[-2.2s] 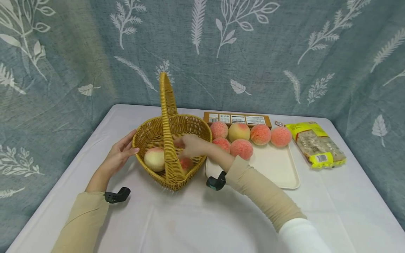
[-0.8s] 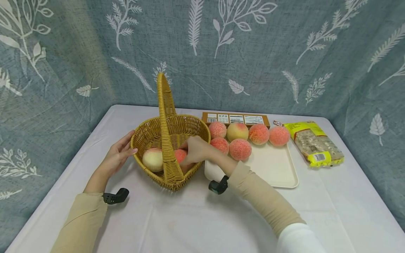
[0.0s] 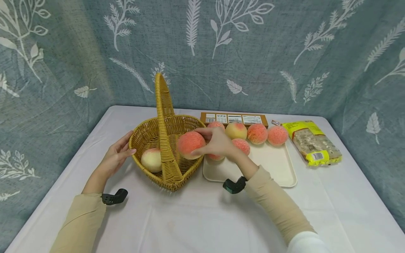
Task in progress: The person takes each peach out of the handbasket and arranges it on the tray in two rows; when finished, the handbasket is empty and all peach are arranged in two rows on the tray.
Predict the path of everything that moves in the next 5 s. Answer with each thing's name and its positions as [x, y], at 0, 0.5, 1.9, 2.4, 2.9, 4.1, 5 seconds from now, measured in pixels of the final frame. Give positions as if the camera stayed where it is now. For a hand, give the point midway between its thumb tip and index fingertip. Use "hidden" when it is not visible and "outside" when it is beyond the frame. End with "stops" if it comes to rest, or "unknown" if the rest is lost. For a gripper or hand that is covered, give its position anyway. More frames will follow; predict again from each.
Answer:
pink peach: [190, 145] [210, 138] [260, 137] [265, 138] [263, 145] [261, 148] [261, 149]
right hand: [185, 141] [203, 135] [253, 134] [258, 135] [256, 141] [252, 146] [254, 147]

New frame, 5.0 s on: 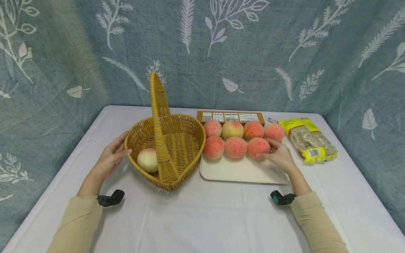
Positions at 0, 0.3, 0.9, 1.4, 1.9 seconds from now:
right hand: [252, 146] [251, 145] [251, 136] [220, 133] [186, 136]

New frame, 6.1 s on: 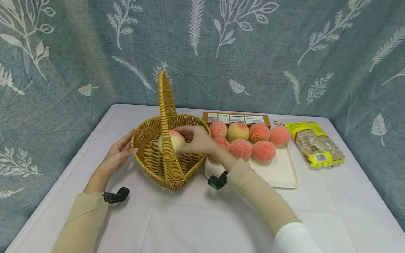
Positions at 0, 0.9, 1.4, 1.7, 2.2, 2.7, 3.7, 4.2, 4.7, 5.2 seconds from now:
pale cream peach with a pink blush: [172, 143] [209, 130] [234, 131] [246, 129] [266, 131] [281, 135] [289, 148] [286, 150] stops
right hand: [167, 141] [205, 128] [230, 129] [242, 128] [261, 130] [275, 133] [282, 146] [280, 149] stops

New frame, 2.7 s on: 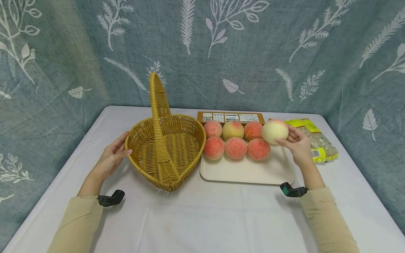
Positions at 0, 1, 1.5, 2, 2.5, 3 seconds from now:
pale cream peach with a pink blush: [275, 132] [283, 145] [281, 148] stops
right hand: [269, 131] [277, 144] [275, 146] [273, 146] stops

